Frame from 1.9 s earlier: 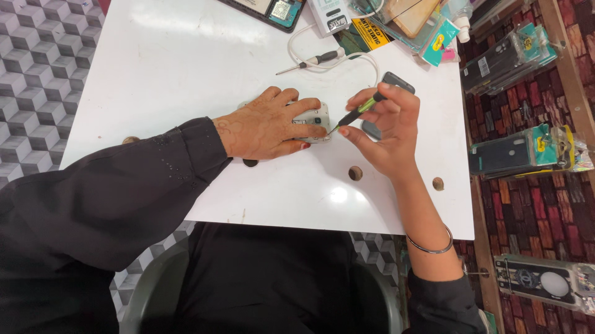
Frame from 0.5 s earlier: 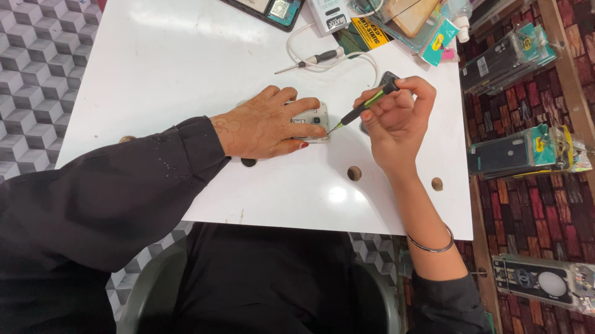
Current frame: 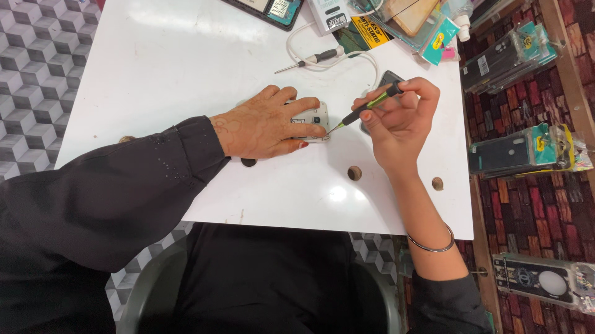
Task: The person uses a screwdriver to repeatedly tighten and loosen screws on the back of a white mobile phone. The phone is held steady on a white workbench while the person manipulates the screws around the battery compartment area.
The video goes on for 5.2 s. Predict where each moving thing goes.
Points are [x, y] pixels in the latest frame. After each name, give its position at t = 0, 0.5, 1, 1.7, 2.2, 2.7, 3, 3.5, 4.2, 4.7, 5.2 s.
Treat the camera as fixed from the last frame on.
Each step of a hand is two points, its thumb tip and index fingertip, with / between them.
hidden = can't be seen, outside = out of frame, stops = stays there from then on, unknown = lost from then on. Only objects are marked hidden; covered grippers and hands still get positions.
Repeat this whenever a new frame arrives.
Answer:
black and green screwdriver: [365, 108] [365, 106] [365, 108] [351, 123] [346, 126] [342, 130] [342, 134] [370, 117] [393, 112] [377, 105] [393, 99]
left hand: [302, 146]/[321, 136] [302, 146]/[322, 136] [302, 147]/[322, 137] [302, 148]/[324, 137] [302, 149]/[324, 139] [302, 151]/[317, 135] [306, 153]/[314, 128] [300, 152]/[301, 96] [281, 146]/[294, 98] [282, 146]/[293, 96] [285, 154]/[300, 107]
right hand: [362, 109]/[400, 91] [360, 111]/[398, 88] [363, 112]/[395, 85] [334, 140]/[347, 95] [334, 137]/[344, 116] [337, 135]/[341, 121] [331, 140]/[338, 124] [380, 108]/[383, 104] [388, 125]/[398, 111] [356, 129]/[379, 90] [377, 98]/[427, 76]

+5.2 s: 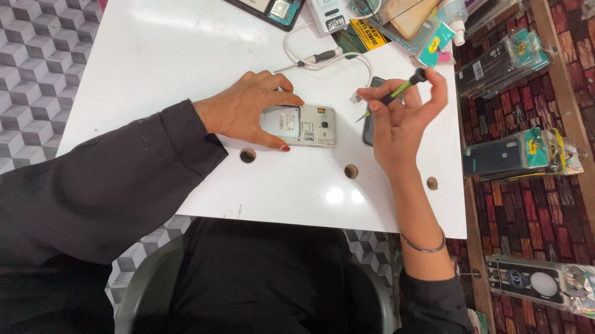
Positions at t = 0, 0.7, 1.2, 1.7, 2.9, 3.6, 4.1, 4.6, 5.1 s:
black and green screwdriver: [389, 97] [371, 103] [370, 102] [368, 103] [374, 100] [370, 97] [365, 97] stops
white mobile phone: [295, 124] [289, 128] [289, 128] [289, 128] [303, 130] [301, 129] [301, 130] [300, 136] [300, 135]
left hand: [283, 150]/[298, 104] [292, 76]/[280, 70] unknown
right hand: [373, 97]/[421, 75] [359, 104]/[400, 85] [359, 105]/[398, 83] [358, 106]/[394, 82] [362, 102]/[405, 88] [358, 99]/[400, 76] [358, 103]/[390, 72] [351, 106]/[391, 73] [362, 102]/[397, 78]

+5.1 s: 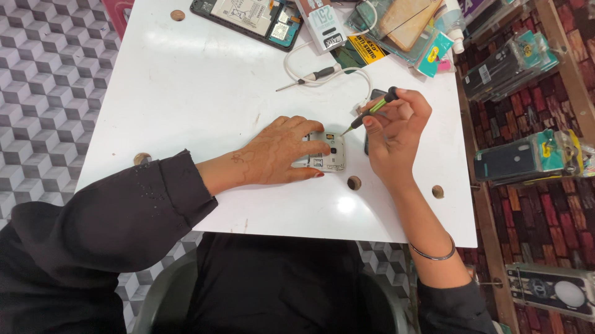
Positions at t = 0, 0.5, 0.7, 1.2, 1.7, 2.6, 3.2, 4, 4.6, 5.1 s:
right hand: [366, 117]/[399, 93] [366, 114]/[398, 102] [373, 114]/[404, 97] [352, 122]/[393, 96] [362, 122]/[394, 93] [369, 110]/[406, 93] [368, 112]/[402, 93] [373, 115]/[403, 82] [375, 115]/[401, 92] [376, 114]/[403, 91]

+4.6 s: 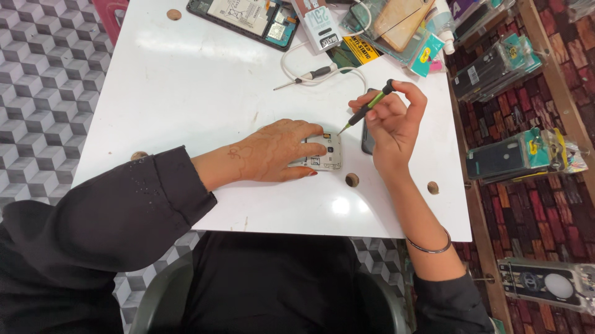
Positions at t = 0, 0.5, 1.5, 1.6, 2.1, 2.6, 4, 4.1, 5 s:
black and green screwdriver: [365, 109] [366, 108] [365, 107] [364, 107] [364, 110] [364, 111] [377, 104] [389, 102] [343, 125]
right hand: [370, 111]/[394, 88] [370, 110]/[396, 87] [357, 109]/[395, 83] [356, 110]/[393, 83] [358, 113]/[391, 84] [356, 111]/[394, 85] [377, 106]/[422, 77] [389, 101]/[426, 77] [347, 141]/[344, 122]

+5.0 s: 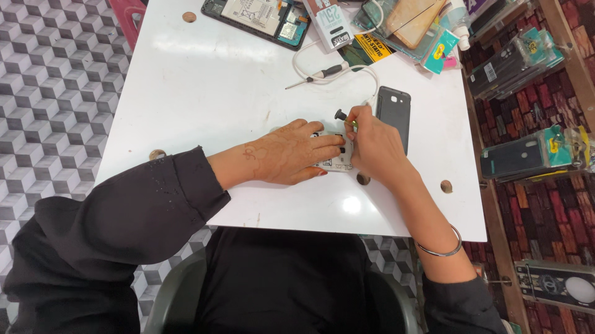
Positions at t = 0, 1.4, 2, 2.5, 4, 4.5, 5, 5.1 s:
black and green screwdriver: [354, 124] [381, 110] [379, 107] [378, 109] [371, 112] stops
right hand: [358, 140]/[355, 121] [369, 125]/[400, 85] [364, 113]/[408, 82] [365, 115]/[405, 82] [370, 118]/[398, 91] [364, 115]/[397, 85] stops

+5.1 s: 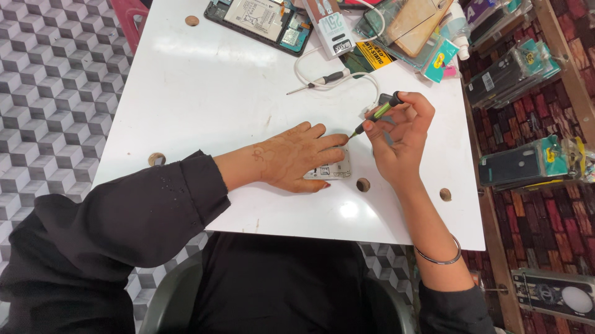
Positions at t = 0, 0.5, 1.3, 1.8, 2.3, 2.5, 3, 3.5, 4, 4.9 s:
black and green screwdriver: [374, 118] [374, 115] [373, 116] [373, 116] [374, 115] [374, 115] [374, 117] [366, 125] [356, 132] [364, 129]
right hand: [366, 123]/[401, 94] [373, 122]/[399, 94] [363, 124]/[398, 94] [364, 125]/[396, 90] [368, 119]/[402, 90] [373, 121]/[401, 91] [370, 127]/[396, 96] [353, 144]/[369, 96] [355, 144]/[356, 119] [363, 134]/[363, 118]

